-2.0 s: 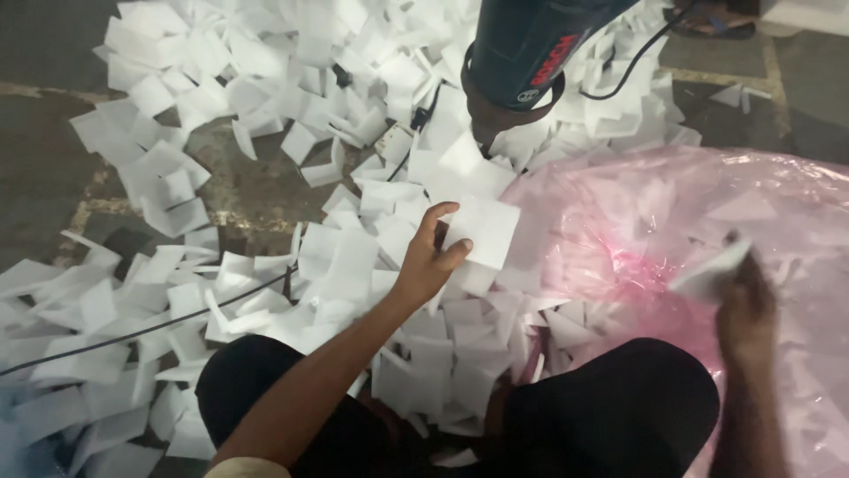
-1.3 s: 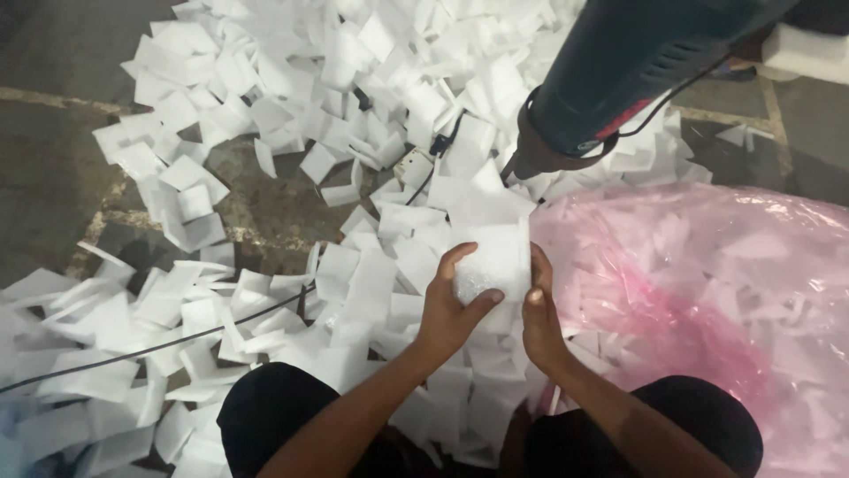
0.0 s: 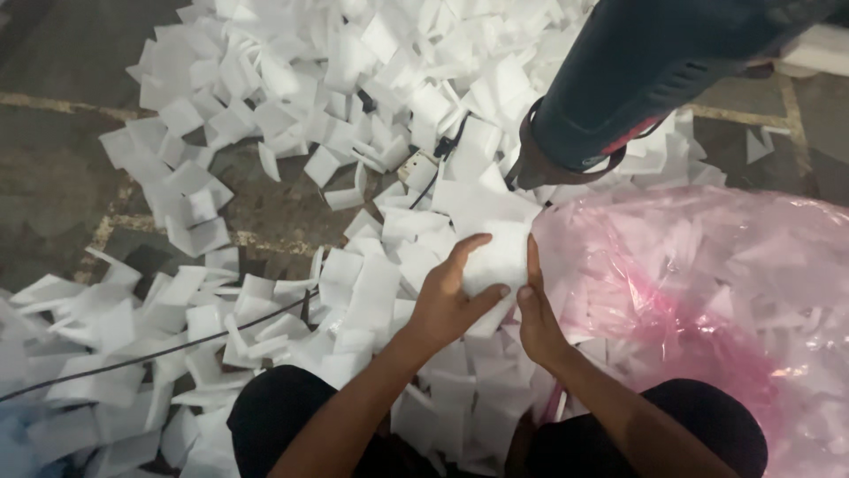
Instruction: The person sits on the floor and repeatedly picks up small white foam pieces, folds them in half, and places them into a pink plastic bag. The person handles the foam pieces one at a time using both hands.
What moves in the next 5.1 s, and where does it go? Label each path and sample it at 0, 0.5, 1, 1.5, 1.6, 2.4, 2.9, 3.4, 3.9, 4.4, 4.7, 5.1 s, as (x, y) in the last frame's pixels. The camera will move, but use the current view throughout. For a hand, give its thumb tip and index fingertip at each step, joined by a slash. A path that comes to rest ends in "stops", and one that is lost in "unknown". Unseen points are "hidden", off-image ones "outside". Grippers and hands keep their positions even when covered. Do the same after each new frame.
white foam rectangle: (496, 271) (481, 279) (476, 287) (484, 208) (483, 191) (504, 263) hidden hidden hidden hidden hidden hidden
white foam triangle: (520, 229) (516, 258) (512, 289) (516, 218) (515, 205) hidden hidden hidden hidden hidden hidden hidden
white foam rectangle: hidden hidden hidden hidden hidden hidden hidden (473, 277) (521, 273) (481, 277) (483, 291) (487, 244)
white foam triangle: hidden hidden hidden hidden hidden hidden hidden hidden (715, 290) (523, 275) (523, 272) (529, 218)
left hand: (502, 291)/(483, 238) (486, 314)/(462, 245) (478, 266)/(457, 226) (479, 186)/(459, 161) (477, 168)/(456, 146) (491, 264)/(479, 228) (440, 322)/(439, 298) (464, 299)/(461, 275) (501, 284)/(504, 255) (480, 295)/(465, 258) (491, 285)/(474, 247) (494, 223)/(481, 196)
right hand: (523, 285)/(530, 243) (501, 325)/(529, 264) (512, 301)/(508, 260) (531, 213)/(506, 209) (531, 195)/(502, 204) (530, 283)/(536, 246) (768, 348)/(766, 326) (651, 371)/(650, 355) (724, 310)/(726, 272) (522, 304)/(533, 258) (541, 287)/(523, 258) (547, 228)/(515, 216)

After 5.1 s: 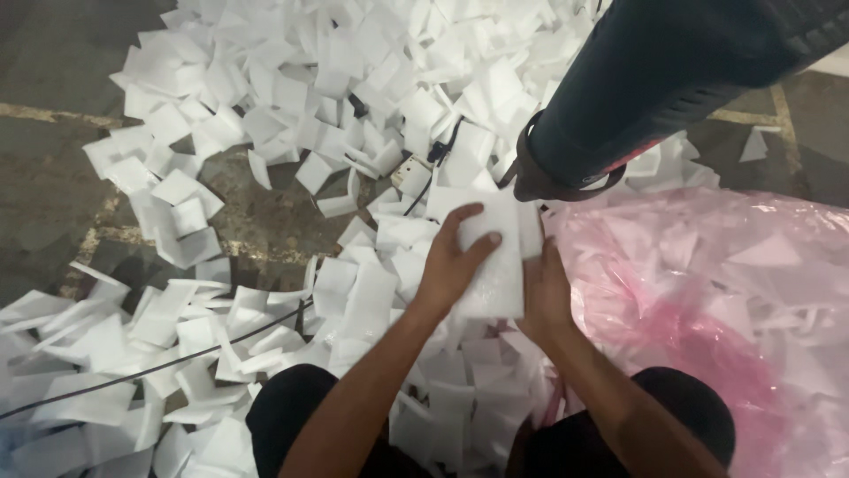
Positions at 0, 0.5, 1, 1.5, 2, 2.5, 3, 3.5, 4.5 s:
white foam rectangle: (488, 259) (489, 276) (487, 302) (485, 305) (491, 231) (495, 219) (490, 282) hidden hidden
white foam triangle: (531, 231) (528, 253) (525, 277) (522, 303) (528, 244) hidden hidden hidden hidden
left hand: (496, 239)/(482, 211) (497, 272)/(474, 231) (491, 327)/(476, 277) (492, 300)/(465, 243) (490, 218)/(467, 186) (493, 201)/(470, 171) (484, 277)/(469, 242) (435, 342)/(430, 312) (492, 334)/(489, 317)
right hand: (549, 241)/(516, 229) (529, 268)/(522, 237) (496, 350)/(532, 280) (512, 324)/(529, 272) (542, 239)/(516, 225) (526, 233)/(521, 206) (510, 303)/(526, 251) (780, 336)/(791, 311) (565, 331)/(569, 311)

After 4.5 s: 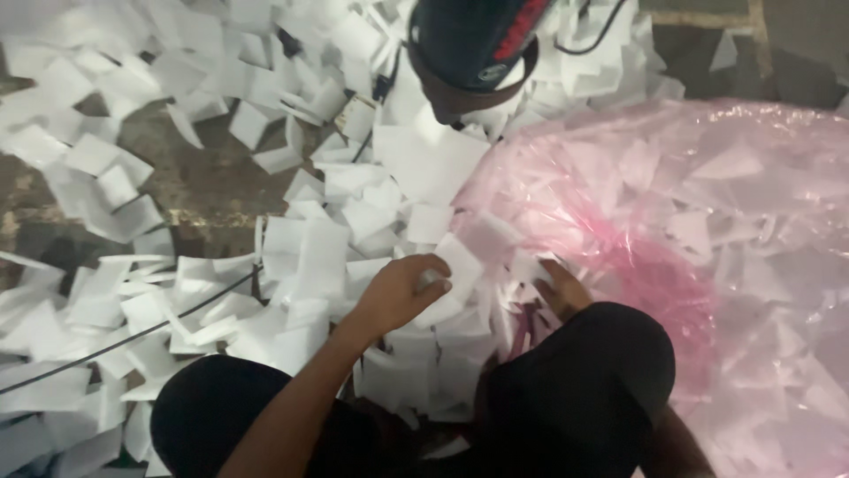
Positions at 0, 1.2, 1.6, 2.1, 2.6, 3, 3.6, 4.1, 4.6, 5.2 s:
white foam rectangle: (448, 276) (437, 261) (447, 206) (425, 234) (422, 245) (425, 257) (429, 149) (432, 199) (445, 230) hidden
white foam triangle: (529, 270) (478, 227) (485, 170) (480, 196) (474, 224) (470, 248) (472, 158) hidden hidden hidden
left hand: (448, 287)/(446, 270) (433, 256)/(422, 216) (436, 179)/(428, 154) (432, 230)/(406, 183) (429, 286)/(399, 203) (428, 241)/(395, 187) (427, 123)/(396, 100) (429, 183)/(404, 153) (429, 241)/(415, 205) (449, 323)/(453, 302)
right hand: (536, 279)/(540, 259) (492, 247)/(485, 221) (503, 172)/(465, 172) (460, 227)/(471, 181) (455, 287)/(475, 214) (463, 270)/(473, 217) (493, 147)/(467, 146) (456, 231)/(474, 184) (481, 238)/(480, 202) (667, 273)/(656, 263)

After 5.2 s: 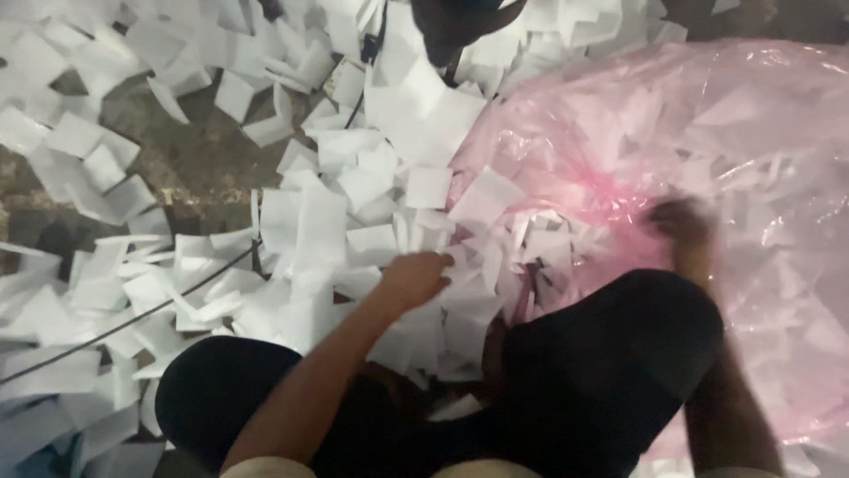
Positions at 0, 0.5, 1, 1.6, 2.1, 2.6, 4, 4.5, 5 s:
white foam rectangle: hidden (466, 257) (484, 219) (411, 211) (436, 214) (427, 145) (423, 134) (422, 124) (421, 218)
white foam triangle: hidden hidden (633, 169) (451, 197) (474, 181) (463, 111) (467, 136) hidden hidden
left hand: (448, 282)/(451, 262) (511, 283)/(482, 243) (463, 227)/(451, 194) (404, 223)/(396, 190) (427, 200)/(414, 163) (417, 113)/(405, 86) (416, 105)/(396, 96) (416, 102)/(395, 91) (402, 213)/(399, 189)
right hand: (664, 220)/(652, 212) (540, 263)/(535, 242) (646, 175)/(640, 142) (456, 216)/(462, 173) (493, 186)/(455, 187) (477, 105)/(439, 110) (482, 125)/(455, 117) (464, 129)/(450, 106) (454, 239)/(469, 175)

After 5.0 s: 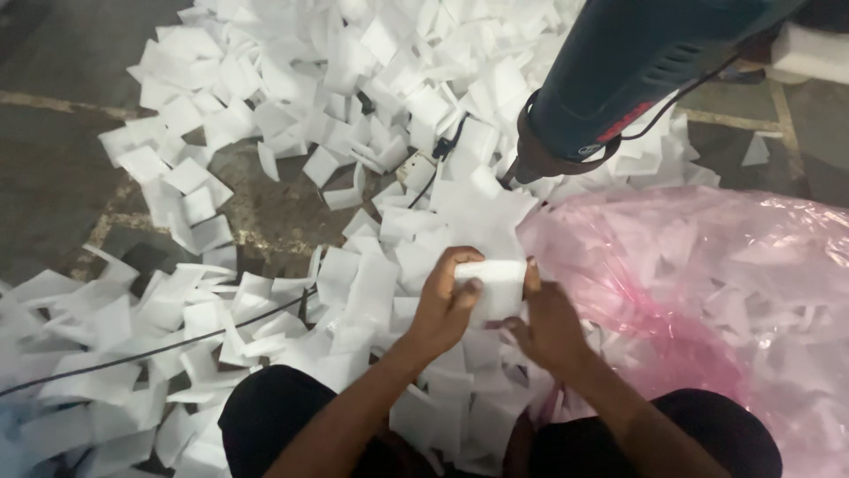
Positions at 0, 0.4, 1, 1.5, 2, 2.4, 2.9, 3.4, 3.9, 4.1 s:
white foam rectangle: (490, 288) (514, 324) (529, 283) (544, 221) (522, 284) (513, 300) (638, 306) hidden hidden hidden
left hand: (479, 281)/(480, 260) (475, 310)/(505, 282) (494, 258)/(511, 235) (511, 189)/(525, 173) (506, 280)/(503, 229) (498, 275)/(502, 268) (502, 276)/(502, 263) (513, 308)/(516, 291) (561, 323)/(560, 288) (557, 308)/(559, 286)
right hand: (512, 312)/(535, 257) (528, 307)/(525, 279) (544, 262)/(541, 257) (560, 199)/(559, 191) (527, 268)/(525, 258) (515, 281)/(514, 268) (645, 284)/(636, 267) (736, 357)/(705, 339) (567, 360)/(601, 331) (584, 351)/(617, 321)

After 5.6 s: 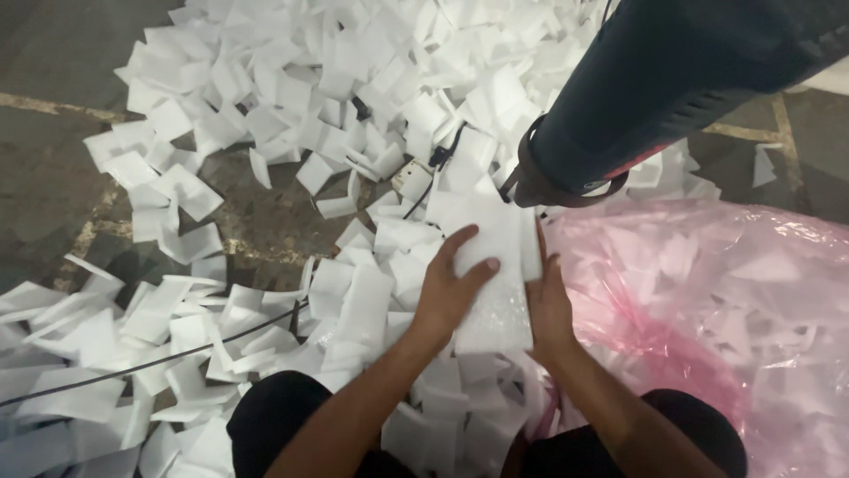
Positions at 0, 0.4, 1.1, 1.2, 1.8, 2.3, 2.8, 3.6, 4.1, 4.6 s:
white foam rectangle: (492, 285) (497, 252) (489, 320) (490, 312) (483, 299) (493, 201) (493, 279) hidden hidden hidden
white foam triangle: (531, 248) (531, 220) (527, 258) (526, 264) (523, 300) (529, 216) hidden hidden hidden hidden
white foam rectangle: hidden hidden hidden hidden hidden hidden hidden (481, 316) (481, 316) (506, 317)
left hand: (495, 264)/(478, 230) (500, 223)/(482, 196) (498, 366)/(489, 300) (494, 349)/(479, 283) (493, 284)/(462, 228) (496, 178)/(464, 140) (502, 268)/(483, 219) (467, 321)/(471, 305) (447, 328)/(451, 325) (477, 324)/(493, 281)
right hand: (556, 255)/(511, 257) (548, 219)/(521, 199) (503, 360)/(529, 289) (496, 361)/(542, 286) (524, 305)/(516, 270) (544, 192)/(510, 211) (513, 304)/(538, 256) (771, 337)/(748, 326) (561, 336)/(567, 334) (677, 342)/(674, 325)

